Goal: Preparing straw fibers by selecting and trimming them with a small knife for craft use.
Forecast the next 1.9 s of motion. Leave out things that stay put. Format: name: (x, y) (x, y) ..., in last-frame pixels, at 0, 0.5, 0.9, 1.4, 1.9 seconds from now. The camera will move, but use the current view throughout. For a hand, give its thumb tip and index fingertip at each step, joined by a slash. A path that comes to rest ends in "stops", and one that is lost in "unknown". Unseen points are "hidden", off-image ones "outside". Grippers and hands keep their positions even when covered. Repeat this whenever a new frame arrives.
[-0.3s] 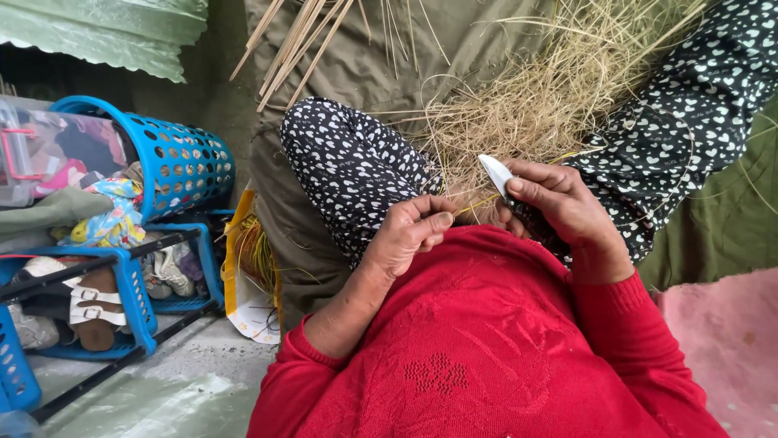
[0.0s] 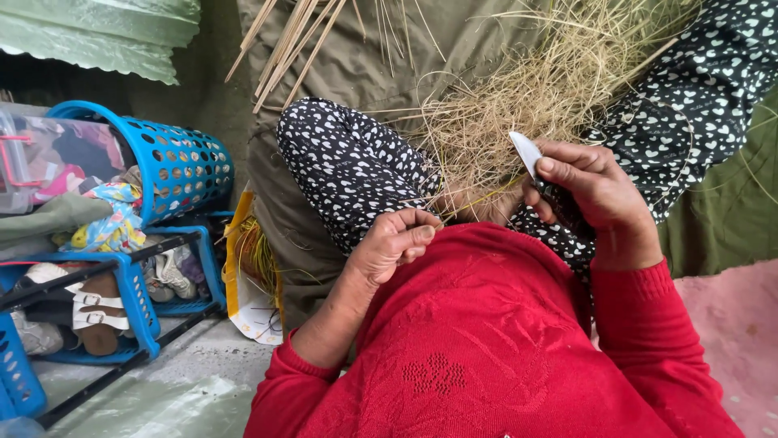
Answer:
small knife with dark handle: (547, 185) (612, 143) (598, 144) (481, 211) (529, 184)
thin yellowish straw strand: (481, 200) (497, 189) (485, 197) (457, 208) (472, 204)
left hand: (431, 231)/(436, 224) (407, 240)/(413, 233) (405, 211)/(410, 199) (447, 196)/(450, 192) (433, 225)/(435, 219)
right hand: (543, 167)/(522, 149) (612, 116)/(595, 109) (604, 119)/(593, 125) (477, 195)/(459, 173) (523, 160)/(508, 139)

